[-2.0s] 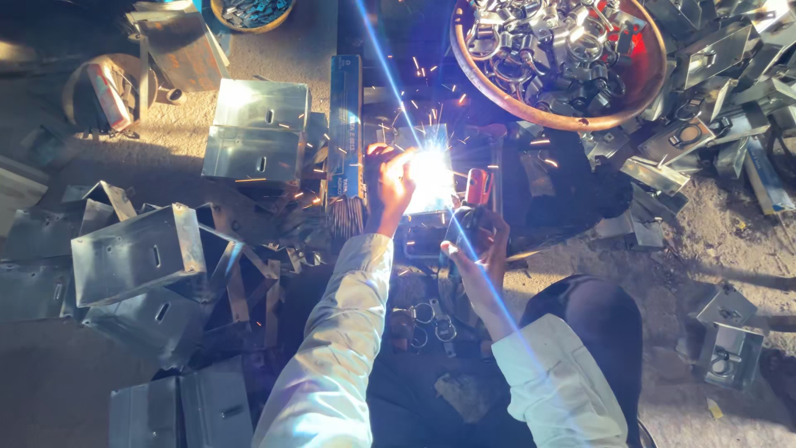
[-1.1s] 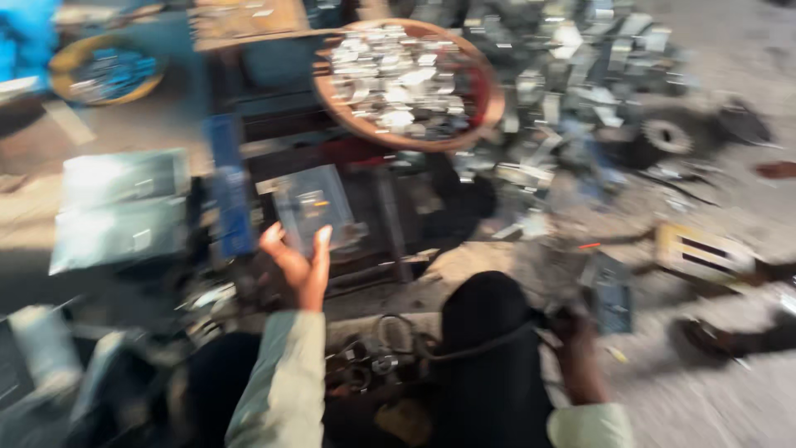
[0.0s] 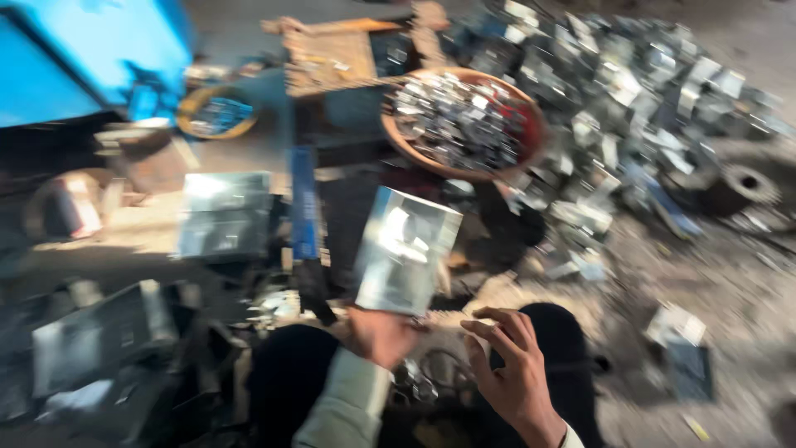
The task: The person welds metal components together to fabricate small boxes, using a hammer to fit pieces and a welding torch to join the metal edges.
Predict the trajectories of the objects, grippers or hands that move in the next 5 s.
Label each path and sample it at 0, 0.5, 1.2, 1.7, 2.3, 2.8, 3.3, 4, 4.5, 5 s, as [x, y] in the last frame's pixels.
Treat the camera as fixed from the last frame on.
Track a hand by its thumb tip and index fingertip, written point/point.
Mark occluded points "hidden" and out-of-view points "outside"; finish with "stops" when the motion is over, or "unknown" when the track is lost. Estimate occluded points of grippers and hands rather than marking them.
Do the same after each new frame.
red and black welding electrode holder: hidden hidden hidden [607, 288] [439, 255] [433, 257] [431, 258] [432, 255] [431, 253] [422, 253]
sheet metal box with ring latch: [405, 253] [426, 271] [403, 230] [385, 229] stops
left hand: [387, 287]/[401, 267] [379, 303]/[444, 303] [363, 281]/[392, 263] [360, 268]/[330, 210] [312, 257]/[305, 227] [274, 246]/[259, 237] [277, 243]/[267, 236] stops
right hand: [474, 336]/[473, 320] [443, 240]/[486, 214] [615, 348]/[589, 365] [627, 289]/[615, 282] [423, 295]/[449, 259] [411, 294]/[446, 261] [412, 292]/[441, 260] [416, 292]/[442, 257] [420, 286]/[440, 255] [401, 305]/[431, 253]

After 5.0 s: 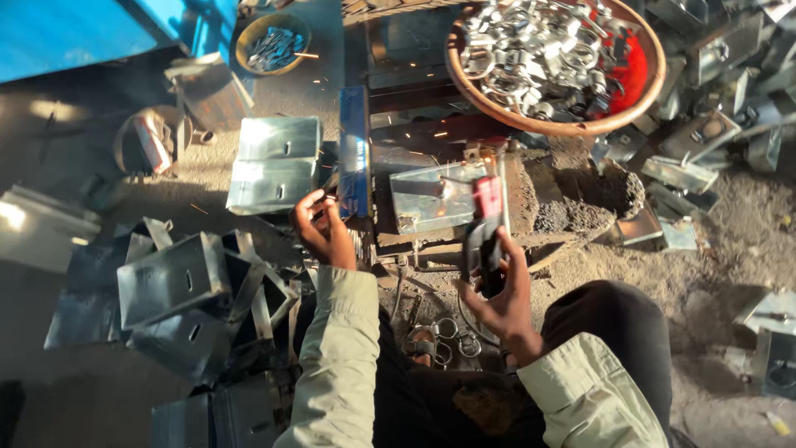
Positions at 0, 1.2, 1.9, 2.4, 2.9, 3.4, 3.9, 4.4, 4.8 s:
red and black welding electrode holder: [485, 228] [432, 231] [431, 233] [432, 233] [644, 202] hidden hidden hidden hidden
sheet metal box with ring latch: [435, 197] [435, 197] [435, 197] [435, 197] [435, 197] [451, 189] [453, 188] [784, 327] outside
left hand: [328, 201]/[320, 193] [314, 200]/[308, 194] [310, 202]/[303, 197] [307, 202]/[299, 198] [349, 207]/[332, 183] [423, 229]/[397, 164] [406, 207]/[415, 197] [716, 425]/[700, 356] [412, 288]/[405, 254]
right hand: [455, 283]/[496, 229] [441, 284]/[437, 242] [441, 284]/[436, 242] [443, 283]/[438, 241] [603, 262]/[640, 233] [714, 335]/[679, 334] [643, 329]/[640, 321] [754, 385]/[764, 371] [707, 394]/[702, 388]

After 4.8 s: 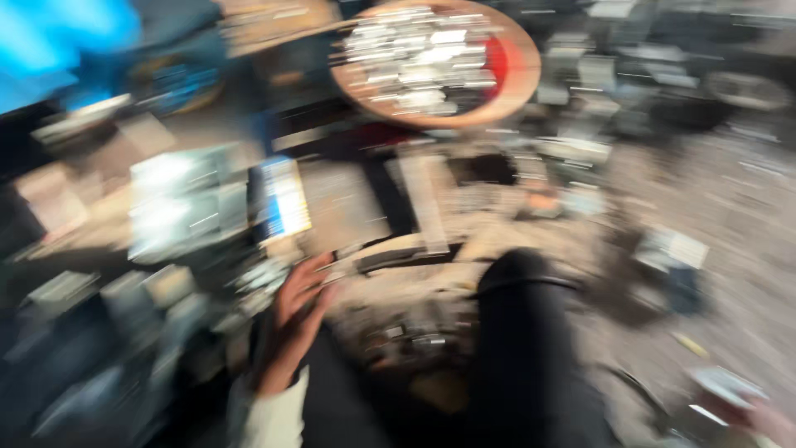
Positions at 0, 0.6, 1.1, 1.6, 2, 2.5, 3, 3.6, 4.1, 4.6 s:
sheet metal box with ring latch: [725, 398] [721, 364] [715, 317] stops
slotted sheet metal box: [80, 326] [78, 322] [186, 234] [362, 195] [344, 207] [386, 232] [372, 229] [377, 234] [383, 233] [385, 235]
metal ring latch: hidden hidden hidden hidden hidden hidden [469, 92] [401, 221] [383, 243] [386, 252]
left hand: [336, 290]/[327, 259] [144, 315]/[123, 319] [149, 249]/[139, 254] [319, 223]/[321, 207] [410, 247]/[379, 229] [420, 287]/[424, 281] [369, 231]/[363, 229] [390, 260]/[391, 250] [390, 270]/[392, 259] [408, 282]/[404, 265]

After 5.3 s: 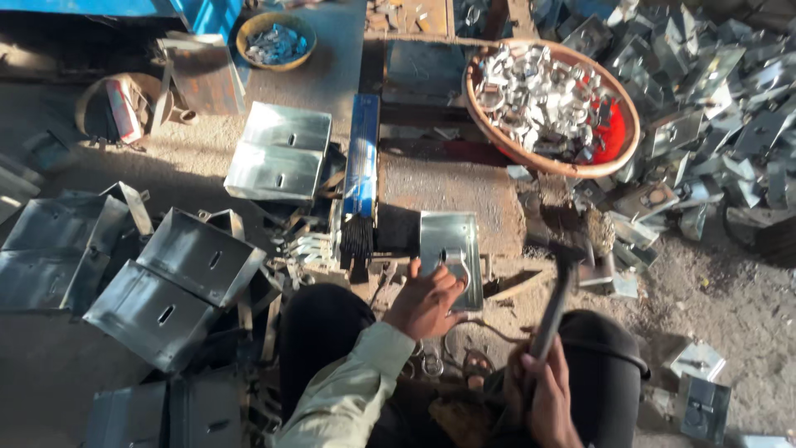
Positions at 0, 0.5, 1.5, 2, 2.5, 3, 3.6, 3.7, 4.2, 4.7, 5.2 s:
red and black welding electrode holder: hidden hidden hidden hidden hidden hidden hidden hidden [684, 339] [534, 244] [473, 244]
slotted sheet metal box: [449, 259] [448, 261] [454, 260] [436, 189] [431, 189] [434, 192] [433, 206] [433, 206] [428, 207] [435, 208] [435, 206]
steel-handled hammer: [553, 305] [737, 390] [529, 254] [581, 269] [520, 228] [496, 234] [506, 232] stops
left hand: [465, 320]/[461, 285] [456, 316]/[456, 290] [461, 304]/[453, 285] [430, 149]/[420, 159] [438, 153]/[424, 167] [443, 153]/[430, 177] [408, 217]/[400, 219] [410, 201]/[410, 194] [423, 190]/[432, 181] [428, 193]/[427, 186] [425, 193]/[432, 189]
right hand: [524, 359]/[526, 337] [540, 337]/[543, 317] [515, 296]/[530, 272] [554, 329]/[576, 299] [510, 285]/[519, 270] [490, 258]/[499, 237] [682, 376]/[662, 396] [656, 388]/[625, 409] [722, 354]/[696, 329] [536, 264]/[535, 255] [444, 275]/[480, 247]

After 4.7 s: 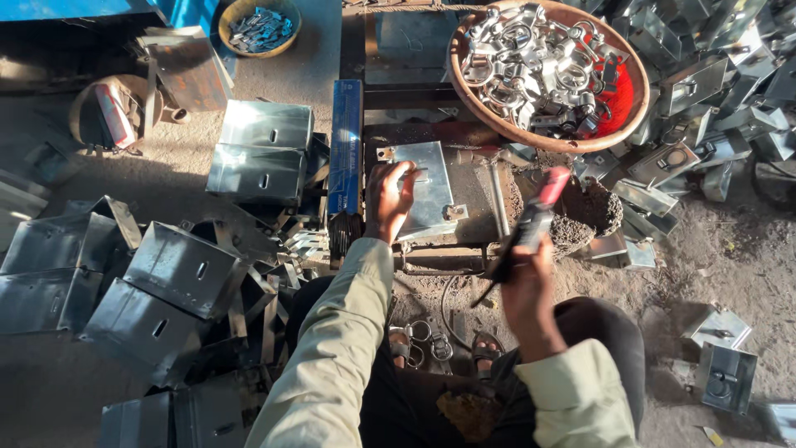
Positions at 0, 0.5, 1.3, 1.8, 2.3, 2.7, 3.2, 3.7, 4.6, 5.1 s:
red and black welding electrode holder: [532, 224] [464, 229] [458, 227] [458, 223] [459, 225] [459, 225] [660, 258] hidden hidden hidden
slotted sheet metal box: [423, 189] [421, 189] [419, 188] [419, 188] [418, 189] [419, 189] [414, 190] [422, 192] [416, 235] [446, 234]
metal ring latch: hidden hidden hidden hidden hidden hidden hidden hidden [414, 207] [441, 256]
left hand: [414, 173]/[412, 165] [410, 175]/[416, 169] [410, 174]/[415, 169] [409, 177]/[416, 170] [410, 186]/[417, 169] [410, 183]/[416, 170] [404, 173]/[408, 166] [454, 234]/[390, 224] [362, 261]/[429, 259] [384, 272]/[454, 275]
right hand: [534, 247]/[534, 236] [433, 265]/[473, 230] [430, 263]/[471, 222] [432, 262]/[471, 222] [433, 264]/[472, 223] [434, 265]/[476, 225] [697, 295]/[643, 270] [635, 384]/[624, 387] [513, 307]/[548, 282] [589, 374]/[626, 349]

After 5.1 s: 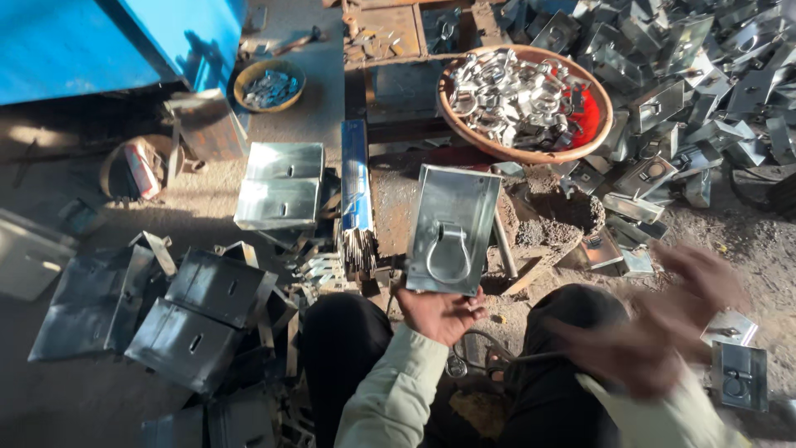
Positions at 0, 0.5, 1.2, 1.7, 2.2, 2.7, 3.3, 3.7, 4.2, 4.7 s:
red and black welding electrode holder: hidden hidden [598, 231] [487, 240] [487, 240] [489, 239] [488, 236] [516, 225] [439, 253] [447, 249]
slotted sheet metal box: [451, 230] [442, 226] [437, 218] [446, 216] stops
left hand: [401, 270]/[462, 269] [408, 260]/[398, 199] [405, 248]/[392, 191] [389, 241]/[385, 197] [349, 235]/[340, 217] [353, 232]/[350, 216] [354, 234]/[353, 222] [343, 233]/[339, 223] [337, 227]/[332, 216] [330, 229]/[326, 220]
right hand: [579, 318]/[603, 289] [633, 366]/[604, 375] [617, 240]/[602, 227] [465, 272]/[496, 237] [463, 271]/[494, 236] [467, 273]/[494, 236] [473, 273]/[494, 232] [497, 254]/[521, 218] [452, 277]/[450, 250] [459, 273]/[459, 245]

